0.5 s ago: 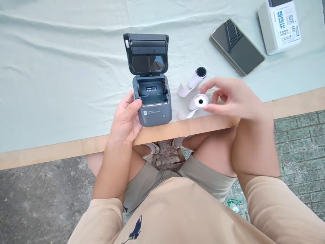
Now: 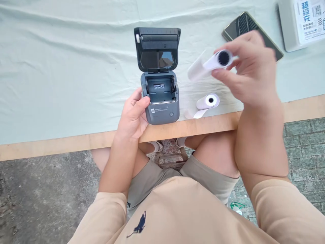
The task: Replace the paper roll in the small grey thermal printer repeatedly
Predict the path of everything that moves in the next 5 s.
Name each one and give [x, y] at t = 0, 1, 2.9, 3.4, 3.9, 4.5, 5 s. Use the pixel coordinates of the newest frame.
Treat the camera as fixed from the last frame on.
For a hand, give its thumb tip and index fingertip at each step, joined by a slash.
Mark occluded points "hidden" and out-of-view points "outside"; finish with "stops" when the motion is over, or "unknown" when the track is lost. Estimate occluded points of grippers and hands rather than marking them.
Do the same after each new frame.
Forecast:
white paper roll with wide black core: [217, 60] [160, 92] [165, 91] [166, 92] [242, 39] [211, 69] [211, 69]
left hand: [152, 93]/[152, 88] [160, 106]/[154, 88] [147, 88]/[149, 93] [150, 94]/[154, 92] [156, 97]/[154, 91] [154, 94]/[154, 90] [156, 94]/[155, 90]
right hand: [201, 70]/[204, 60] [164, 109]/[169, 117] [180, 70]/[170, 63] [173, 94]/[169, 93] [218, 71]/[230, 51] [208, 113]/[199, 105] [184, 115]/[184, 94]

